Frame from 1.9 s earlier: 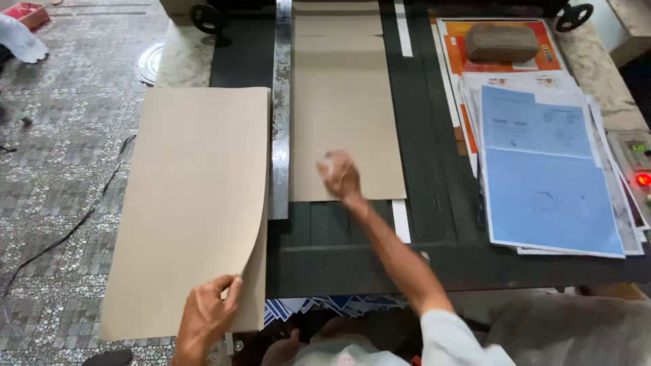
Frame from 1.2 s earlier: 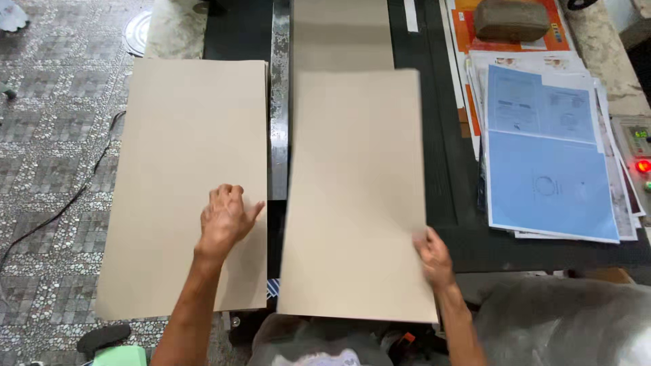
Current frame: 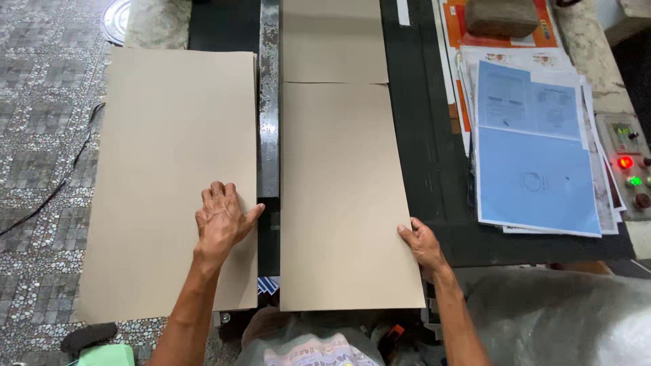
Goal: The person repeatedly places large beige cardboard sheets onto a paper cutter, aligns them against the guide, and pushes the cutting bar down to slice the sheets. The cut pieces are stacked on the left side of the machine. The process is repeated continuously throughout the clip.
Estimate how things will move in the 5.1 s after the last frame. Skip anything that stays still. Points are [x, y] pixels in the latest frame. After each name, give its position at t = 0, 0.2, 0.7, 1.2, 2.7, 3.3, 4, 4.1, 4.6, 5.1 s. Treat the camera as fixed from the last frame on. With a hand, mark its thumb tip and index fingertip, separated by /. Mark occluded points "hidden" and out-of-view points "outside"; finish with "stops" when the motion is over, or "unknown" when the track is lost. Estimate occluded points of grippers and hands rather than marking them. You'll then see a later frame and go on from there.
beige cardboard sheet: [344, 186] [341, 175] [340, 149] [334, 123] [339, 22] stops
beige cardboard sheet: [175, 173] [175, 173] [175, 173] [175, 173] [304, 189] [354, 229] [345, 191] [346, 186] [343, 162] [335, 64]
left hand: [263, 207]/[233, 199] [263, 208]/[234, 199] [262, 208]/[233, 200] [261, 208]/[234, 200] [244, 210]/[226, 201] [267, 218]/[226, 206] [264, 217]/[231, 214] [263, 217]/[230, 214] [260, 217]/[236, 219] [256, 214]/[252, 225]
right hand: [394, 228]/[394, 223] [394, 215]/[395, 210] [388, 186]/[402, 169] [370, 164]/[383, 148] [367, 212]/[368, 206] [403, 251]/[402, 241] [399, 205]/[403, 193] [399, 197]/[402, 185] [389, 169]/[398, 159] [334, 174]/[338, 166]

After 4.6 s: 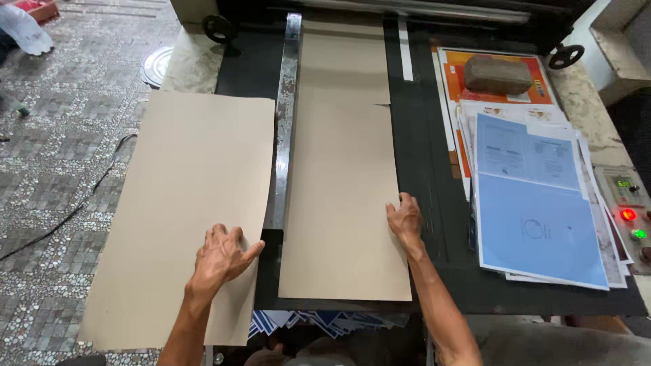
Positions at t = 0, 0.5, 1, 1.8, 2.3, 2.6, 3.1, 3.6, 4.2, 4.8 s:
beige cardboard sheet: [343, 193] [335, 63] stops
beige cardboard sheet: [190, 206] [194, 213] [322, 230] [352, 266] [350, 272] [346, 266] [344, 244] [343, 216] [344, 183] [339, 158]
left hand: [263, 242]/[240, 244] [259, 239]/[254, 250] [253, 239]/[230, 229] [257, 240]/[230, 229] [258, 242]/[231, 230] [258, 242]/[231, 233] [258, 244]/[231, 234] [255, 247]/[231, 240] [254, 247]/[230, 241] [234, 241]/[230, 256]
right hand: [389, 205]/[399, 197] [335, 207]/[340, 199] [385, 256]/[390, 245] [415, 294]/[419, 276] [412, 302]/[416, 284] [409, 301]/[413, 282] [404, 272]/[407, 256] [399, 238]/[404, 223] [391, 205]/[398, 193] [366, 186]/[375, 176]

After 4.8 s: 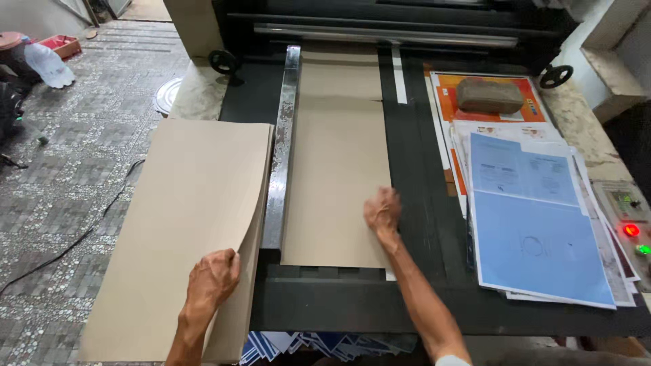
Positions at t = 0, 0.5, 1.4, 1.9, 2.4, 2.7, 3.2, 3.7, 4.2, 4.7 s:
beige cardboard sheet: [337, 175] [333, 104] [333, 104] [333, 104] [333, 104] [333, 104] [333, 104] [333, 104] [333, 104] hidden
beige cardboard sheet: [185, 232] [262, 238] [353, 286] [344, 276] [346, 248] [344, 231] [340, 206] [341, 181] [343, 160] [339, 144]
left hand: [236, 256]/[232, 271] [291, 277]/[283, 264] [259, 268]/[232, 256] stops
right hand: [365, 202]/[375, 193] [330, 254]/[326, 247] [420, 319]/[424, 302] [410, 312]/[414, 294] [407, 275]/[410, 261] [402, 254]/[404, 243] [383, 226]/[398, 219] [366, 213]/[380, 198] [322, 222]/[344, 202] [319, 192]/[344, 180]

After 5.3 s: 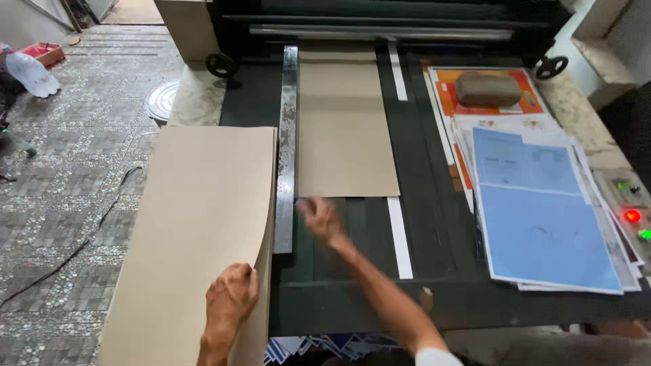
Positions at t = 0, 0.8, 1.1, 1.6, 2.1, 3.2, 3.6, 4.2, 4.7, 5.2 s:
beige cardboard sheet: [198, 239] [358, 269] [352, 248] [351, 223] [346, 199] [339, 152] [321, 90] stops
beige cardboard sheet: hidden [199, 234] [199, 234] [199, 234] [199, 234] [190, 240] [212, 242] [355, 260] [351, 268] [349, 243]
left hand: [256, 271]/[253, 280] [276, 265]/[244, 253] [271, 264]/[243, 253] [272, 265]/[242, 257] [271, 265]/[241, 257] [256, 262]/[252, 268] [286, 282]/[278, 274] [273, 263]/[237, 251] [271, 261]/[241, 255] [270, 263]/[242, 257]
right hand: [300, 203]/[304, 204] [420, 293]/[414, 285] [411, 276]/[404, 269] [399, 241]/[407, 228] [376, 225]/[389, 207] [327, 210]/[341, 198] [275, 259]/[279, 268] [414, 282]/[407, 277] [411, 294]/[405, 291] [403, 256]/[403, 256]

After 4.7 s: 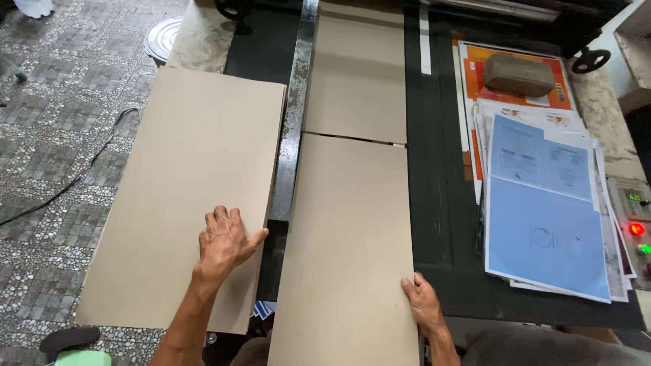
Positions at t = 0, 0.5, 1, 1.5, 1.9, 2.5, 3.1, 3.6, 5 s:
beige cardboard sheet: [350, 249] [351, 223] [350, 194] [350, 172] [346, 153] [351, 118] stops
beige cardboard sheet: [193, 191] [193, 191] [193, 191] [193, 191] [193, 191] [298, 216] [354, 263] [353, 265] [354, 195]
left hand: [266, 230]/[235, 219] [265, 232]/[236, 222] [264, 234]/[237, 224] [264, 233]/[237, 225] [257, 228]/[241, 233] [271, 235]/[260, 223] [267, 233]/[244, 219] stops
right hand: [404, 279]/[397, 275] [401, 241]/[401, 241] [388, 215]/[404, 200] [351, 190]/[370, 177] [343, 169]/[362, 160] [355, 229]/[357, 225] [411, 291]/[422, 278] [411, 295]/[418, 280] [384, 210]/[398, 198]

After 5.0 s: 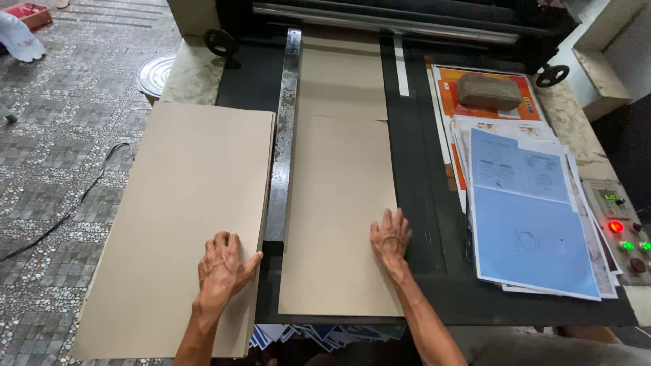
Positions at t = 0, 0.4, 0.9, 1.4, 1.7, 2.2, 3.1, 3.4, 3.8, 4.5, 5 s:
beige cardboard sheet: [342, 208] [338, 190] [316, 131] stops
beige cardboard sheet: [187, 219] [187, 219] [180, 234] [335, 245] [355, 278] [354, 288] [346, 252] [346, 238] [343, 216] [343, 184] [341, 163]
left hand: [260, 254]/[235, 244] [257, 255]/[234, 246] [256, 251]/[251, 261] [250, 261]/[227, 253] [266, 267]/[230, 252] [259, 262]/[229, 253] stops
right hand: [374, 223]/[387, 211] [347, 204]/[361, 191] [287, 229]/[285, 226] [392, 261]/[393, 251] [413, 298]/[414, 290] [415, 312]/[422, 291] [400, 277]/[407, 259] [390, 255]/[403, 241] [358, 245]/[364, 237] [325, 220]/[349, 201] [327, 194]/[347, 178]

